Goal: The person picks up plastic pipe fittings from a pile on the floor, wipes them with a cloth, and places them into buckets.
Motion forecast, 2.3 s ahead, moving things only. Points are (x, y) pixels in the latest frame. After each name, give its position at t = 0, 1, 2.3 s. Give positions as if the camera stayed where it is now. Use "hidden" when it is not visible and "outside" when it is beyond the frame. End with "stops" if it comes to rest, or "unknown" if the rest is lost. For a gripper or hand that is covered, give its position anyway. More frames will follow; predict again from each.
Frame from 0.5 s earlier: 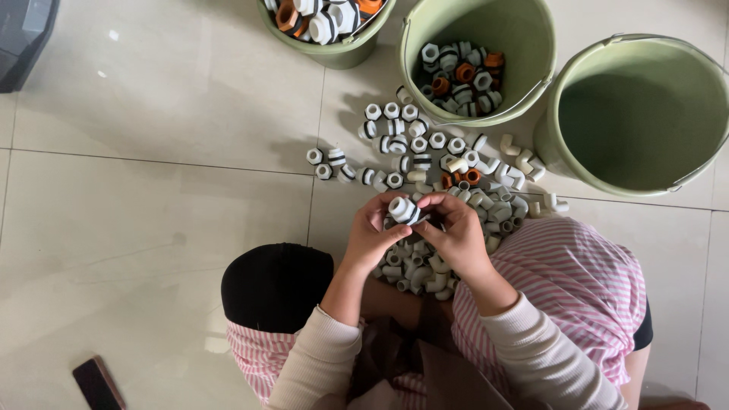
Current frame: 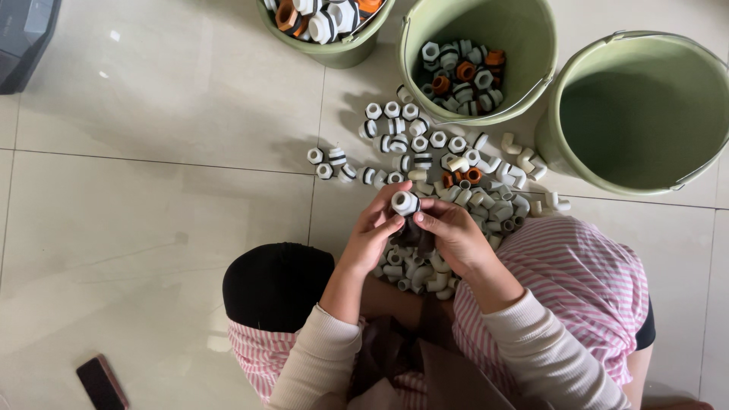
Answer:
small dark brown cloth: (413, 233) (423, 234) (418, 196)

